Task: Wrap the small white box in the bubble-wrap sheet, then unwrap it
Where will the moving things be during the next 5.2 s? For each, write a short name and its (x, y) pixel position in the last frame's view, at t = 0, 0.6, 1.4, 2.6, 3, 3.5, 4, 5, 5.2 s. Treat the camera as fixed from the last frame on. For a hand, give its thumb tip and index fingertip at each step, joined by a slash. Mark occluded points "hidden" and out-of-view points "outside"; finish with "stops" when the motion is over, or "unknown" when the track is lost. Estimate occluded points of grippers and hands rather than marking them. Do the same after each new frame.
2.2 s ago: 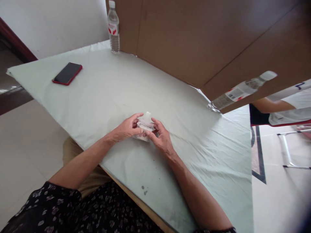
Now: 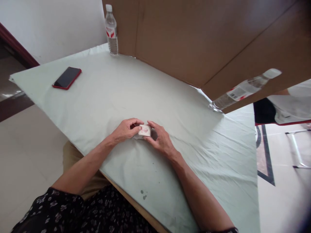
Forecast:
small white box with red logo: (144, 131) (145, 133) (142, 133) (143, 140) (142, 138) (145, 136) (145, 135) (143, 130) (143, 130)
bubble-wrap sheet: (144, 131) (145, 133) (142, 133) (148, 128) (147, 128) (150, 124) (148, 124) (144, 120) (145, 120)
left hand: (142, 128)/(143, 125) (141, 133)/(144, 119) (140, 133)/(144, 119) (145, 129)/(147, 120) (142, 125)/(147, 119) (142, 126)/(138, 121) (133, 122)/(131, 125) (134, 125)/(136, 118) (136, 125)/(137, 116)
right hand: (145, 137)/(145, 121) (143, 139)/(146, 120) (146, 130)/(144, 132) (161, 96)/(159, 99) (146, 124)/(150, 120) (158, 117)/(158, 118) (157, 115)/(156, 117) (150, 124)/(154, 113) (153, 126)/(152, 118)

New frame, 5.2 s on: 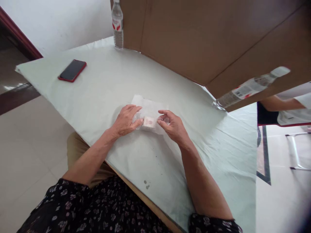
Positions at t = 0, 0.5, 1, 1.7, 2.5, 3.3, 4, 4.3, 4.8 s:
small white box with red logo: (149, 124) (148, 125) (177, 121) (184, 126) (184, 126) (184, 126) (147, 122) stops
bubble-wrap sheet: (150, 115) (148, 126) stops
left hand: (141, 119)/(142, 110) (141, 126)/(143, 116) (143, 139)/(145, 114) (143, 140)/(142, 113) (136, 128)/(138, 111) (142, 136)/(144, 115) stops
right hand: (157, 121)/(156, 112) (154, 139)/(151, 135) (173, 125)/(178, 116) (146, 125)/(150, 114) (153, 124)/(155, 114) (181, 128)/(188, 118) (148, 127)/(146, 116) (148, 128)/(146, 116) (147, 129)/(148, 114)

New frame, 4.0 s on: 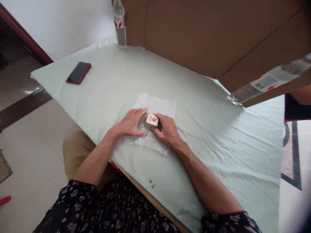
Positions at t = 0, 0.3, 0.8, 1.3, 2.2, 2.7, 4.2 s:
bubble-wrap sheet: (152, 124) (152, 124) (152, 124) (152, 124) (152, 124) (152, 124) (153, 115)
left hand: (145, 134)/(148, 109) (144, 134)/(149, 109) (145, 134)/(149, 110) (146, 134)/(149, 111) (146, 129)/(150, 109) (138, 143)/(146, 140) (153, 119)/(152, 121)
right hand: (153, 127)/(151, 115) (153, 127)/(151, 115) (152, 128)/(153, 113) (153, 128)/(153, 114) (154, 129)/(153, 114) (154, 129)/(154, 113) (160, 122)/(163, 124)

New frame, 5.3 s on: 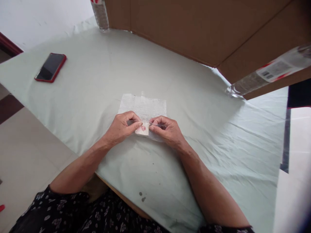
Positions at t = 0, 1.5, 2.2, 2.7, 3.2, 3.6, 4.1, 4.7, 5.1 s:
small white box with red logo: (143, 129) (132, 129) (128, 129) (132, 129) (139, 131) (145, 132) (146, 133) (142, 132) (140, 131)
bubble-wrap sheet: (143, 116) (141, 115) (139, 114) (145, 113) (149, 116) (152, 118) (149, 117) (141, 115) (143, 118)
left hand: (141, 123)/(140, 126) (128, 127)/(127, 114) (121, 128)/(116, 123) (131, 124)/(125, 125) unknown
right hand: (150, 127)/(154, 128) (142, 134)/(136, 130) (141, 130)/(135, 129) (141, 131)/(135, 128) (161, 136)/(159, 131) (158, 130)/(169, 118) (153, 127)/(163, 111) (146, 135)/(143, 117) (156, 119)/(159, 111)

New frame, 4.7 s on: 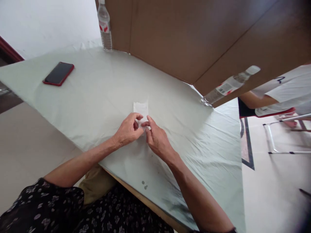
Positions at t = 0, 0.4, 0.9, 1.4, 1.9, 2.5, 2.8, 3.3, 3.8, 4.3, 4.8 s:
bubble-wrap sheet: (141, 116) (143, 118) (143, 117) (144, 117) (145, 116) (145, 126) (143, 132) (144, 127) stops
left hand: (142, 128)/(143, 120) (143, 127)/(144, 124) (142, 128)/(146, 124) (142, 127)/(149, 120) (142, 127)/(148, 123) (141, 127)/(141, 116) (139, 132)/(141, 127) (141, 124)/(140, 123) (142, 126)/(140, 112) (141, 127)/(140, 113) (141, 125)/(142, 114)
right hand: (147, 129)/(144, 116) (155, 118)/(155, 113) (143, 113)/(146, 112) (143, 112)/(147, 112) (144, 109)/(145, 108) (147, 128)/(146, 127) (144, 138)/(143, 131) (146, 122)/(145, 125) (147, 122)/(145, 121) (144, 124)/(144, 124) (145, 112)/(145, 114)

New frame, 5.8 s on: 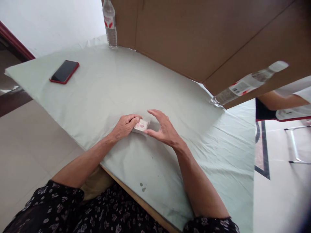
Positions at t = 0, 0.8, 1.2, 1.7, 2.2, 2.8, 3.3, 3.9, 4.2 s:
left hand: (141, 118)/(143, 121) (136, 114)/(138, 109) (139, 130)/(142, 110) (137, 128)/(140, 109) (138, 129)/(141, 109) (138, 129)/(142, 111) (138, 129)/(143, 110) (138, 130)/(145, 112) (139, 131)/(147, 112)
right hand: (143, 131)/(144, 114) (149, 129)/(150, 109) (144, 132)/(146, 111) (144, 132)/(147, 111) (146, 129)/(148, 111) (144, 130)/(146, 114) (147, 126)/(147, 114) (147, 123)/(144, 123) (150, 121)/(147, 123)

